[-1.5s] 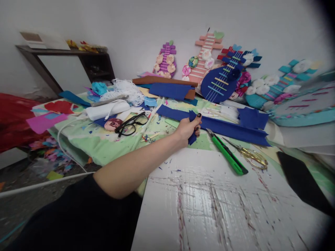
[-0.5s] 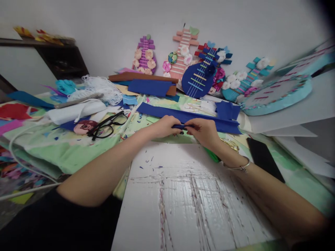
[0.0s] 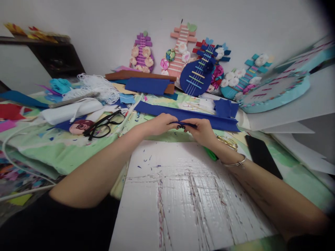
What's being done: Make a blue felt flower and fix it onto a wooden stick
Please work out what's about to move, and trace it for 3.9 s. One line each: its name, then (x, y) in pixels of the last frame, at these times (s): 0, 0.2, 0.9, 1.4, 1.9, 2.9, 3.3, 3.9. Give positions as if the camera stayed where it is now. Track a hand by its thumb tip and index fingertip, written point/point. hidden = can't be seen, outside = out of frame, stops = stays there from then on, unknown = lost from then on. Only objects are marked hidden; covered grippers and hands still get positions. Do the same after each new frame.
small pleated blue felt piece: (182, 124) (181, 123) (175, 131) (174, 132) (178, 125) (180, 124) (181, 124) (184, 120)
short white string: hidden hidden hidden hidden (148, 96) (182, 124) (183, 121) (152, 100)
left hand: (179, 125)/(178, 131) (178, 125)/(176, 131) (153, 109)/(151, 106) (152, 106)/(150, 105) (152, 92)/(153, 92) (180, 122)/(177, 123) (180, 123)/(177, 124) (155, 97)/(155, 100)
right hand: (185, 126)/(179, 124) (185, 127)/(179, 124) (180, 133)/(177, 135) (179, 134)/(175, 135) (180, 129)/(181, 129) (179, 127)/(176, 120) (180, 124)/(176, 125) (186, 119)/(182, 119)

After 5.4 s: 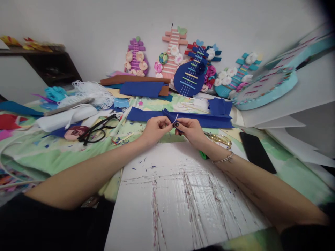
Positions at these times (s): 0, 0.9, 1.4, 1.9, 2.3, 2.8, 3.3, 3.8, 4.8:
small pleated blue felt piece: (173, 121) (174, 121) (174, 122) (175, 121) (174, 119) (169, 125) (166, 132) (170, 131) (175, 124)
short white string: (175, 121) (175, 122) (176, 122) (177, 123) (174, 125) (171, 130) (170, 129) (173, 130) (176, 127)
left hand: (173, 126)/(170, 129) (172, 126)/(171, 129) (172, 128)/(170, 130) (173, 127)/(171, 129) (172, 127)/(170, 128) (167, 127)/(168, 126) (170, 126)/(168, 128) (171, 126)/(170, 129) (173, 132)/(174, 131)
right hand: (174, 124)/(171, 124) (175, 123)/(174, 125) (174, 125)/(175, 127) (175, 122)/(176, 126) (178, 121)/(178, 122) (175, 126)/(174, 125) (171, 133)/(170, 133) (172, 131)/(173, 133) (179, 125)/(178, 123)

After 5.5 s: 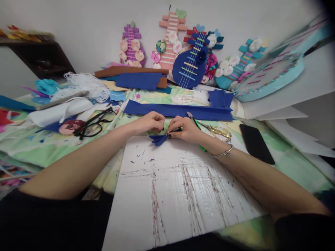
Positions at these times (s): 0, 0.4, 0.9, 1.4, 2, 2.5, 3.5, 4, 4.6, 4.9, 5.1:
small pleated blue felt piece: (163, 137) (164, 140) (166, 139) (167, 142) (165, 135) (166, 129) (164, 140) stops
short white string: (166, 135) (168, 138) (169, 136) (169, 138) (167, 133) (169, 130) (168, 137) (167, 135) (167, 128) (166, 128) (165, 126)
left hand: (164, 132)/(162, 130) (168, 139)/(161, 130) (169, 141)/(160, 131) (168, 142)/(162, 133) (165, 135)/(161, 128) (165, 129)/(160, 123) (164, 139)/(163, 133) (164, 140)/(163, 132) (168, 137)/(164, 126) (169, 138)/(164, 124) (168, 135)/(164, 123)
right hand: (168, 137)/(167, 137) (169, 137)/(168, 138) (170, 137)/(170, 137) (173, 136)/(170, 136) (176, 124)/(177, 126) (172, 133)/(172, 134) (170, 136)/(172, 137) (170, 134)/(173, 134) (166, 132)/(170, 131) stops

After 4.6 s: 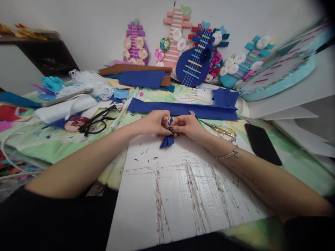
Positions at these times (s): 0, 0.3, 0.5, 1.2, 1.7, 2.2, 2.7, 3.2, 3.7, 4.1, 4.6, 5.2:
small pleated blue felt piece: (169, 136) (170, 139) (169, 137) (169, 137) (174, 139) (172, 142) (168, 141) (167, 140) (170, 138) (173, 136) (176, 128) (178, 130)
short white string: (170, 125) (169, 125) (168, 124) (167, 124) (168, 125) (168, 123) (167, 123) (167, 124) (167, 121) (166, 122) (170, 128) (173, 142)
left hand: (170, 135)/(166, 123) (172, 136)/(166, 122) (171, 133)/(166, 120) (169, 131)/(165, 120) (168, 134)/(166, 123) (168, 135)/(166, 123) (166, 134)/(164, 122) (165, 132)/(165, 123) (164, 132)/(166, 122) (167, 131)/(167, 122) (173, 117)/(168, 118) (174, 120)/(176, 118)
right hand: (168, 130)/(172, 129) (168, 128)/(171, 128) (169, 127)/(171, 127) (169, 128)/(171, 128) (166, 130)/(169, 130) (168, 130)/(172, 131) (168, 134)/(172, 131) (170, 132)/(173, 130) (170, 131)/(170, 129) (174, 127)/(169, 129) (178, 123)/(172, 125) (180, 119)/(176, 123)

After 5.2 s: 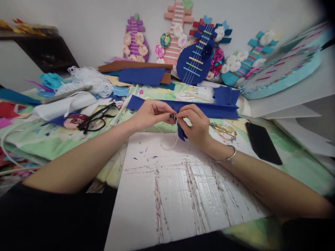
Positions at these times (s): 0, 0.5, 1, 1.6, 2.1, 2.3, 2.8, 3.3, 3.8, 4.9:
small pleated blue felt piece: (179, 127) (178, 122) (178, 118) (173, 127) (176, 133) (173, 133) stops
short white string: (174, 139) (175, 138) (175, 125) (173, 124) (171, 129) (171, 128) (172, 125) (171, 126) (170, 127) (168, 130)
left hand: (175, 117)/(177, 116) (170, 117)/(172, 116) (167, 114)/(169, 113) (170, 119)/(171, 118) (171, 126)/(171, 125) (172, 125)/(171, 124) (171, 123)/(173, 122) (175, 127)/(173, 124) (172, 129)/(173, 121) (174, 122)/(174, 122)
right hand: (181, 117)/(177, 120) (180, 117)/(179, 117) (179, 116)/(185, 115) (176, 117)/(180, 116) (172, 122)/(175, 122) (172, 122)/(175, 121) (174, 122)/(176, 119) (175, 123)/(176, 121) (175, 123)/(176, 120) (173, 125)/(175, 125)

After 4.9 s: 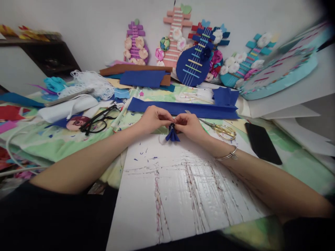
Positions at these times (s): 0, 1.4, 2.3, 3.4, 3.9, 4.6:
small pleated blue felt piece: (172, 132) (175, 129) (175, 127) (171, 128) (176, 122) (174, 122)
short white string: (167, 131) (163, 136) (163, 137) (169, 126) (168, 124) (169, 120)
left hand: (172, 123)/(172, 123) (170, 121)/(171, 121) (174, 120)/(173, 120) (171, 121)/(171, 119) (168, 114)/(168, 110) (171, 118)/(168, 120)
right hand: (171, 126)/(173, 126) (174, 123)/(174, 123) (177, 118)/(179, 119) (173, 121)/(174, 123) (177, 118)/(179, 119) (177, 118)/(179, 119)

